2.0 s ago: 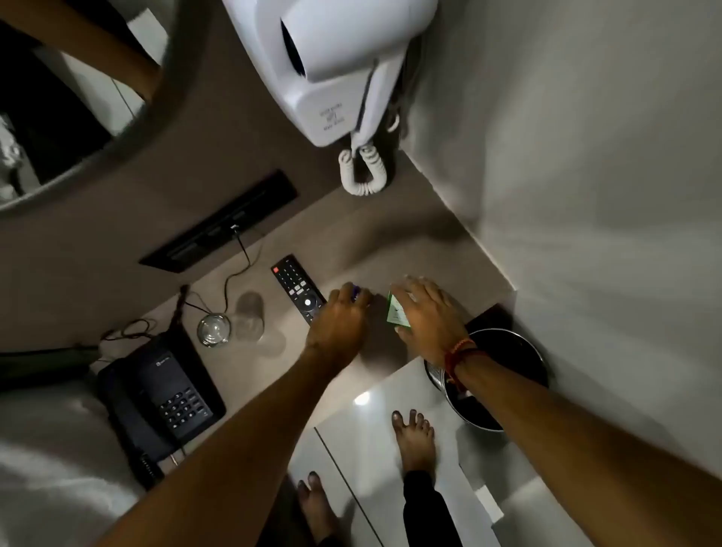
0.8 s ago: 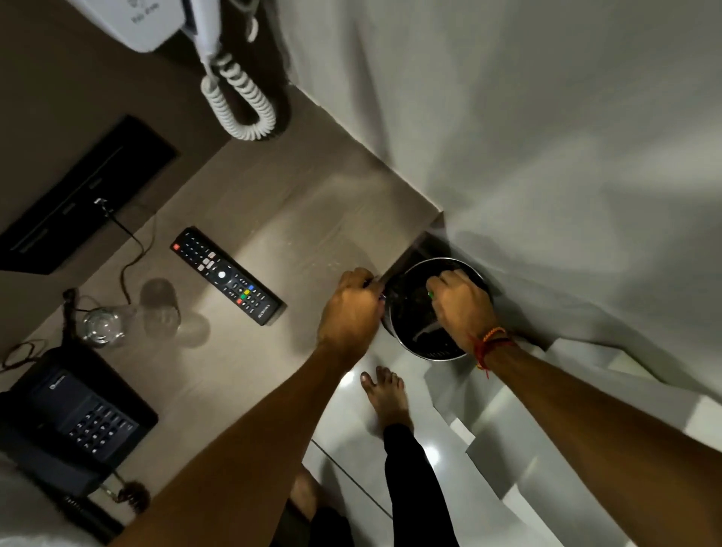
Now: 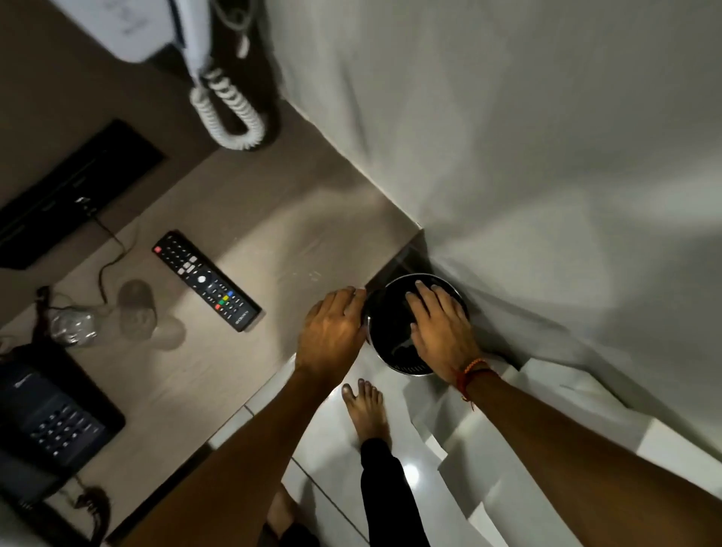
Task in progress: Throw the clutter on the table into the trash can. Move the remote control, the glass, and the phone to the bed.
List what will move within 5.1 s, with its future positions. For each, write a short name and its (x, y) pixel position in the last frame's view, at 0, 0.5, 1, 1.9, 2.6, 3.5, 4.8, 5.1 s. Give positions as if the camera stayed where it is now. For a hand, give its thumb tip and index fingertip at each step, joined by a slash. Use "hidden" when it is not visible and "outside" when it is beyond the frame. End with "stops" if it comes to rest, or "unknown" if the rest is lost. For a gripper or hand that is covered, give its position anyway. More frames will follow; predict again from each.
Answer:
black remote control: (206, 281) (206, 281) (213, 285) outside outside stops
clear drinking glass: (92, 326) (92, 326) (108, 323) outside outside stops
black corded desk phone: (49, 420) (49, 420) (49, 420) (49, 420) (49, 420) (59, 408) outside outside
left hand: (365, 325)/(359, 291) (180, 351)/(132, 344) (121, 320)/(75, 319) outside outside outside outside outside
right hand: (416, 330)/(415, 295) (214, 302)/(218, 264) (190, 310)/(205, 273) outside outside (20, 445)/(10, 438) outside outside

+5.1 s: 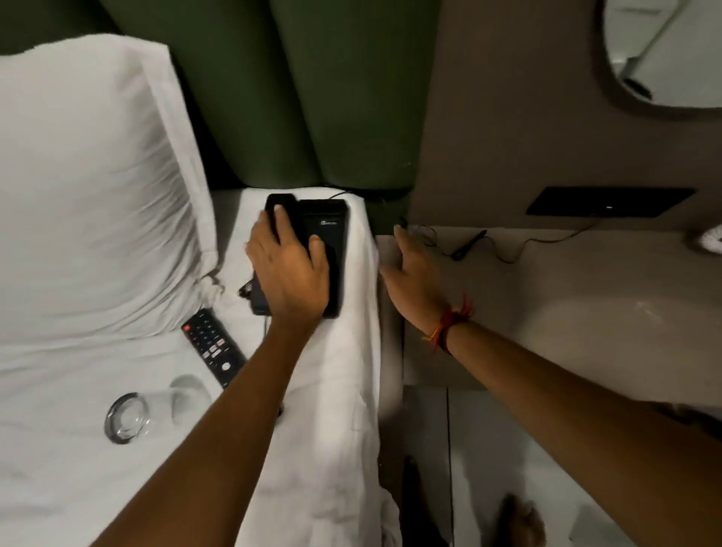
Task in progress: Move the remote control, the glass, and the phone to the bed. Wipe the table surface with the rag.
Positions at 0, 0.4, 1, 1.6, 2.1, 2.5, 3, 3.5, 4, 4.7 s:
black corded desk phone: (302, 256) (283, 253) (283, 253) (283, 253) (283, 253) (283, 253) (283, 253) (283, 253) hidden hidden
green rag: hidden hidden outside outside outside (563, 343) (470, 332) (471, 276) (515, 307) (580, 289)
left hand: (309, 236)/(275, 210) (597, 307)/(585, 256) outside outside outside (531, 335)/(530, 323) (448, 341)/(443, 318) (456, 339)/(440, 313) (487, 314)/(466, 290) (542, 318)/(515, 291)
right hand: (386, 266)/(398, 230) (640, 347)/(672, 298) outside outside outside (557, 365)/(565, 328) (460, 345)/(466, 313) (463, 291)/(460, 260) (512, 327)/(495, 300) (565, 305)/(560, 280)

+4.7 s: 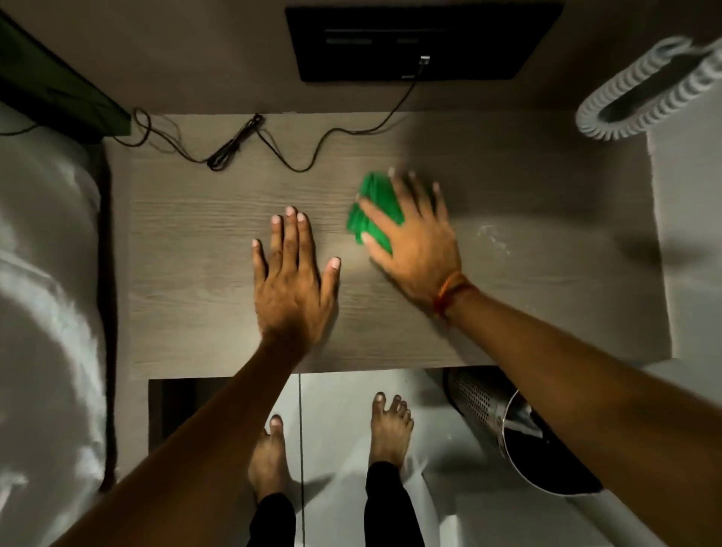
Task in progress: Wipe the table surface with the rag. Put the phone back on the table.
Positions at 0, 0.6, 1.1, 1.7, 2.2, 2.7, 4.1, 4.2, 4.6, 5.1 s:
black corded desk phone: hidden hidden hidden hidden hidden hidden outside outside (144, 280) (192, 218)
green rag: (381, 210) (439, 210) (487, 294) (506, 310) (475, 250) (366, 292) (268, 337) stops
left hand: (331, 259)/(294, 219) (388, 265)/(371, 220) (390, 264)/(372, 220) (392, 264)/(372, 221) (393, 265)/(375, 221) (284, 314)/(278, 270) outside outside (64, 287)/(53, 282) (160, 227)/(113, 213)
right hand: (367, 235)/(364, 195) (425, 237)/(414, 203) (463, 319)/(454, 281) (472, 324)/(483, 287) (447, 267)/(457, 232) (346, 313)/(351, 276) outside outside (128, 285)/(173, 237) (183, 221)/(235, 189)

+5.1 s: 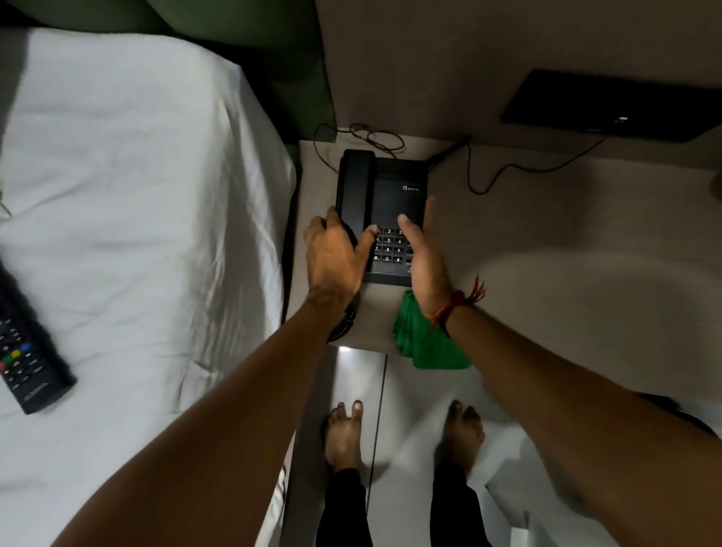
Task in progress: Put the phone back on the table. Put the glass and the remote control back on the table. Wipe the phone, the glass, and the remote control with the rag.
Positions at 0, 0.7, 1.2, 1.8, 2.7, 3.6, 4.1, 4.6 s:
black remote control: (20, 344) (20, 344) outside (78, 253) (581, 245) (573, 234) stops
clear drinking glass: outside outside outside outside (513, 211) (528, 207) stops
green rag: (430, 334) (430, 334) (430, 334) (430, 334) (430, 334) (430, 334) (436, 332) (375, 151)
left hand: (373, 223)/(329, 206) (153, 211)/(104, 155) outside outside (567, 224)/(534, 178) (456, 272)/(415, 226) (384, 339)/(345, 294) (384, 339)/(345, 293)
right hand: (400, 222)/(431, 202) (215, 184)/(233, 122) outside (45, 284)/(83, 241) (570, 245)/(604, 236) (512, 261)/(549, 240) (437, 336)/(462, 329) (394, 175)/(386, 127)

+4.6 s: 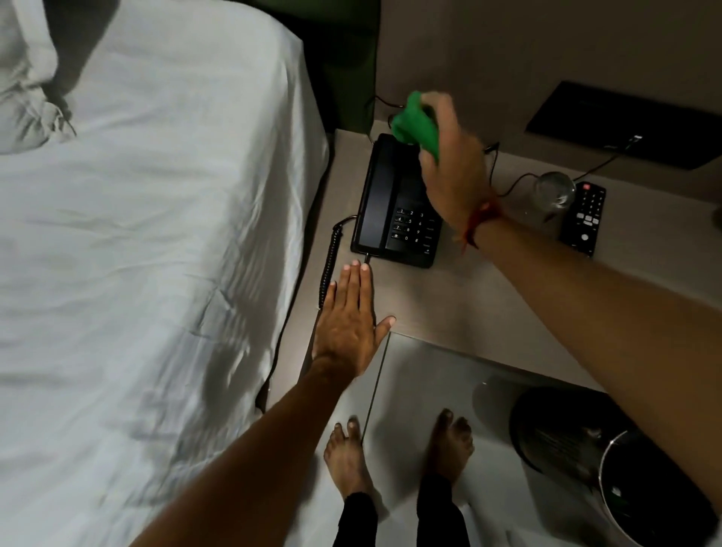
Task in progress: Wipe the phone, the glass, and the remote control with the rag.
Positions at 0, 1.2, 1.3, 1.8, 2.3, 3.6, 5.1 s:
clear drinking glass: (548, 202) (548, 202) (548, 202) (548, 202) (538, 203) (531, 215) (511, 208)
green rag: (415, 124) (422, 182) (421, 209) (451, 257) (699, 169) (593, 190) (633, 257)
left hand: (393, 314)/(362, 266) (393, 315)/(360, 267) (394, 316)/(360, 268) (418, 306)/(391, 270) (562, 233)/(518, 189) (544, 220)/(534, 207) (544, 265)/(538, 259)
right hand: (428, 150)/(428, 106) (437, 216)/(415, 170) (440, 239)/(411, 194) (459, 253)/(452, 234) (706, 170)/(702, 157) (596, 195)/(598, 169) (639, 250)/(632, 245)

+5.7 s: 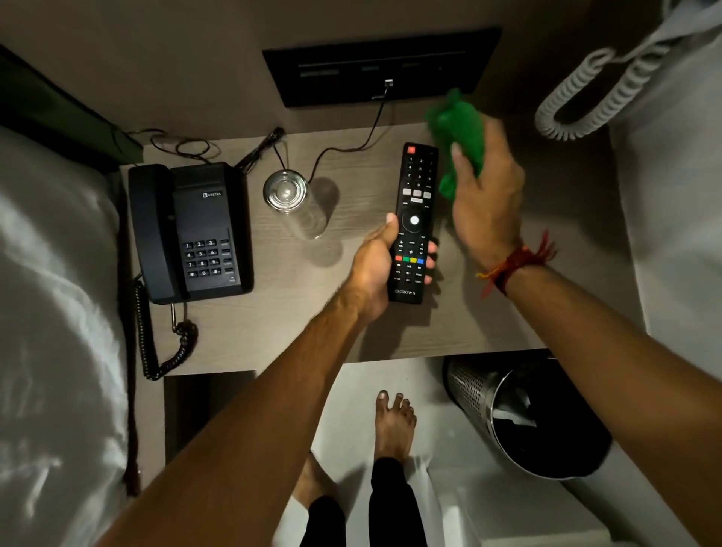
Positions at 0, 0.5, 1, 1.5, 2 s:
black remote control: (413, 222) (395, 218) (400, 232) (393, 225) (413, 236)
green rag: (457, 138) (397, 245) (482, 153) (413, 278) (538, 292)
left hand: (390, 216)/(423, 233) (379, 228)/(420, 234) (389, 214)/(422, 245) (380, 212)/(414, 244) (420, 216)/(395, 230)
right hand: (457, 147)/(468, 120) (412, 286)/(393, 251) (487, 167)/(496, 138) (446, 316)/(416, 280) (551, 287)/(558, 268)

